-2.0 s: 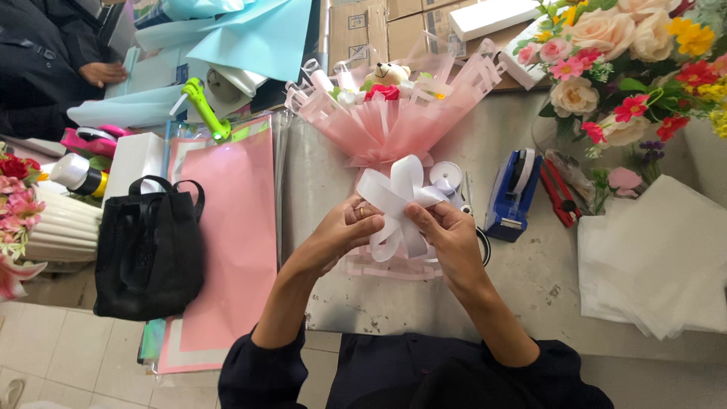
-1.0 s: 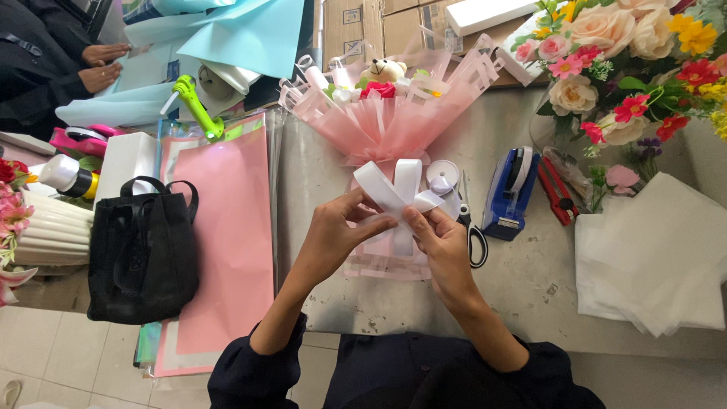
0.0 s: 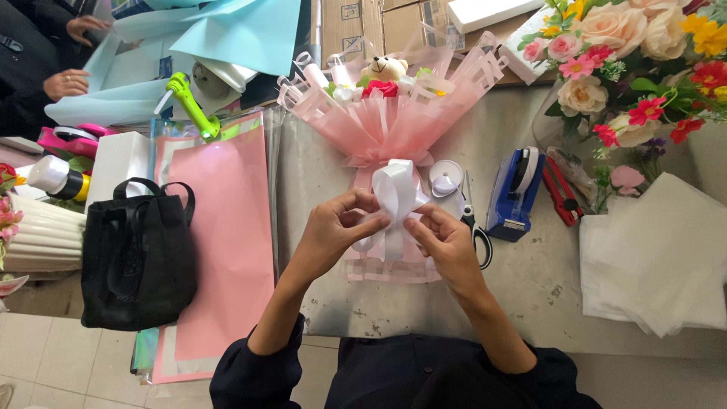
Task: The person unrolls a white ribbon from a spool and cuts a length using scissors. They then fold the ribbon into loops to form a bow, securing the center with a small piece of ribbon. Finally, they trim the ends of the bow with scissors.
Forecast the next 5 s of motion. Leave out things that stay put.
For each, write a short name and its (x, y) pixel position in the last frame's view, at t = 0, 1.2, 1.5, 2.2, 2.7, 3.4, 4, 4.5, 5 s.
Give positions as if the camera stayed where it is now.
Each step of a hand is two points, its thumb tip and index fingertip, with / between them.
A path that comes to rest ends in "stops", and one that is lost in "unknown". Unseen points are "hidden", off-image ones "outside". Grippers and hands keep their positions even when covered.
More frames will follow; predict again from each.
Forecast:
left hand: (388, 223)/(381, 210) (400, 228)/(390, 219) (397, 221)/(387, 211) (399, 217)/(388, 203) (396, 221)/(384, 207) (399, 231)/(388, 221) (396, 234)/(382, 221) (392, 228)/(388, 216) (391, 229)/(391, 224)
right hand: (409, 221)/(404, 206) (403, 238)/(403, 206) (407, 236)/(403, 225) (407, 227)/(406, 220) (405, 228)/(403, 221) (404, 226)/(398, 209) (408, 222)/(403, 205) stops

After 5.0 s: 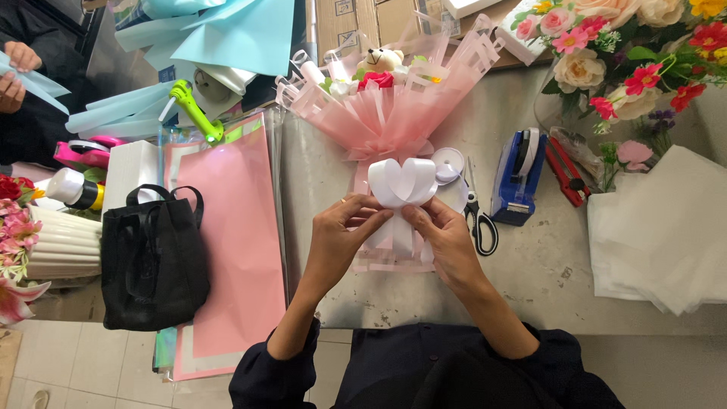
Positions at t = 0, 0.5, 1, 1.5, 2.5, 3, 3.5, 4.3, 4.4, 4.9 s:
right hand: (405, 206)/(403, 188) (404, 209)/(402, 192) (407, 213)/(408, 191) (410, 210)/(411, 194) (398, 210)/(394, 199) (394, 212)/(391, 198) (404, 208)/(398, 198) (404, 212)/(399, 197) (404, 213)/(399, 198) (404, 218)/(401, 202)

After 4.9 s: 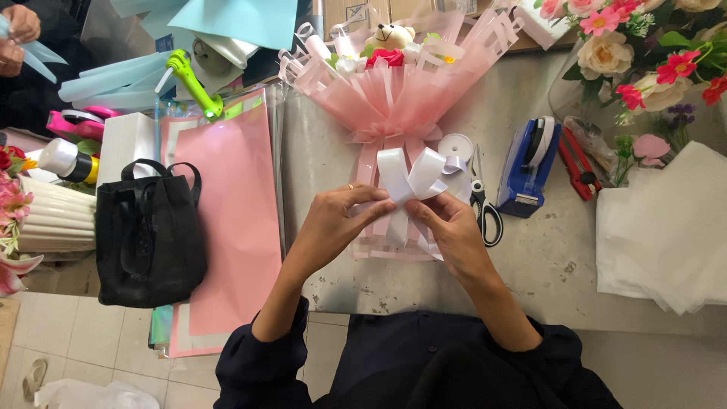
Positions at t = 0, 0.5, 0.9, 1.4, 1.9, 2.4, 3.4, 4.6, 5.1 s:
white ribbon bow: (404, 191) (407, 190) (407, 190) (407, 190) (402, 192) (401, 189) (400, 189) (367, 54) (432, 87)
black and white scissors: (480, 201) (480, 201) (480, 201) (480, 201) (480, 201) (480, 201) (480, 201) (548, 272) (519, 156)
left hand: (392, 204)/(391, 200) (401, 203)/(389, 202) (401, 202)/(391, 199) (396, 202)/(387, 199) (394, 199)/(384, 198) (392, 199)/(381, 195) (391, 200)/(380, 196) (347, 49)/(311, 52) (404, 91)/(383, 94)
right hand: (409, 203)/(406, 187) (410, 206)/(409, 184) (410, 204)/(408, 186) (412, 207)/(411, 188) (393, 218)/(390, 207) (398, 213)/(397, 201) (403, 211)/(400, 205) (549, 292)/(542, 273) (525, 237)/(586, 135)

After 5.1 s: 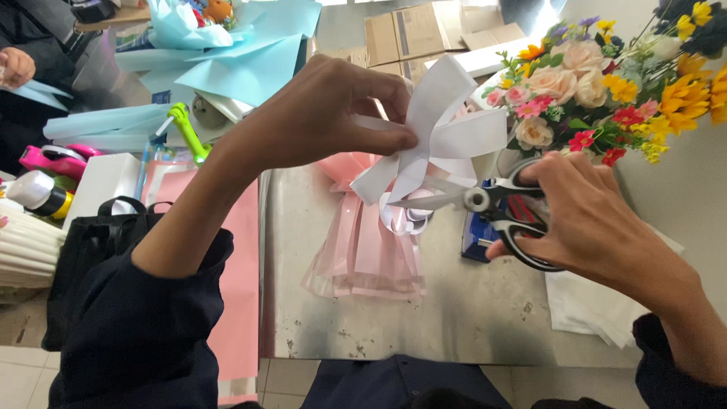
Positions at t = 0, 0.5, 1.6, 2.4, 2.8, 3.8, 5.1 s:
white ribbon bow: (427, 136) (411, 111) (406, 94) (390, 92) (393, 93) (342, 159) (410, 234)
black and white scissors: (483, 201) (443, 216) (431, 221) (425, 220) (421, 225) (479, 291) (480, 295)
left hand: (407, 138)/(393, 138) (396, 111)/(377, 109) (390, 92)/(367, 87) (372, 93)/(358, 91) (372, 93)/(361, 92) (336, 160)/(338, 163) (412, 242)/(405, 241)
right hand: (492, 265)/(530, 185) (463, 260)/(484, 198) (445, 264)/(466, 206) (439, 265)/(460, 206) (434, 265)/(461, 215) (486, 317)/(500, 314) (417, 220)/(423, 229)

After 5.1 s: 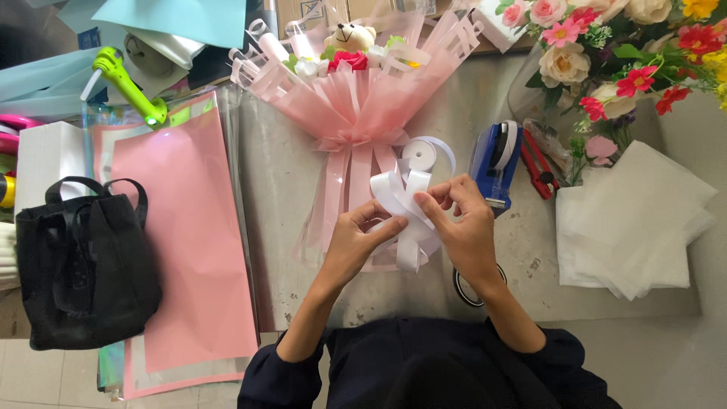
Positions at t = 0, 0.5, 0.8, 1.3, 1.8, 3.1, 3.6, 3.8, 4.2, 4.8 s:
white ribbon bow: (409, 210) (405, 219) (402, 222) (402, 222) (402, 224) (402, 224) (401, 227) (400, 226) (407, 226) (393, 219)
left hand: (411, 221)/(403, 217) (410, 231)/(401, 229) (408, 233)/(397, 233) (395, 234)/(396, 230) (394, 241)/(392, 232) (404, 246)/(394, 239) (401, 244)/(394, 240) (401, 243)/(392, 243) (404, 246)/(393, 245) (394, 233)/(384, 236)
right hand: (417, 195)/(425, 203) (415, 235)/(416, 229) (411, 232)/(409, 234) (412, 228)/(413, 235) (411, 232)/(412, 236) (411, 235)/(413, 237) (410, 236)/(410, 233) (408, 238)/(410, 229) (415, 226)/(411, 215) (403, 231)/(402, 223)

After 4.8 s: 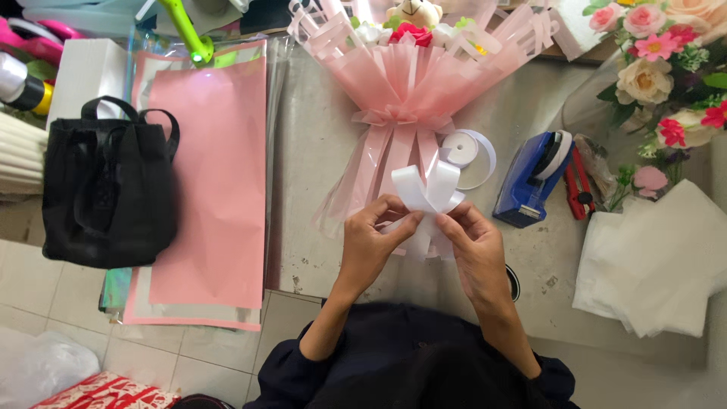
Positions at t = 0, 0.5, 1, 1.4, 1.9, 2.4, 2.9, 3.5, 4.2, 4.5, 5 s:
left hand: (427, 216)/(414, 217) (430, 226)/(419, 206) (430, 230)/(424, 205) (409, 218)/(415, 194) (413, 219)/(410, 198) (420, 229)/(417, 213) (433, 221)/(418, 213) (432, 225)/(424, 215) (435, 218)/(422, 200) (423, 214)/(412, 194) (409, 209)/(397, 206)
right hand: (435, 216)/(434, 209) (439, 210)/(437, 193) (440, 210)/(438, 194) (446, 206)/(443, 189) (440, 211)/(439, 193) (432, 222)/(431, 204) (433, 219)/(439, 206) (430, 225)/(436, 204) (429, 217)/(435, 197) (423, 217)/(433, 197) (407, 205)/(422, 182)

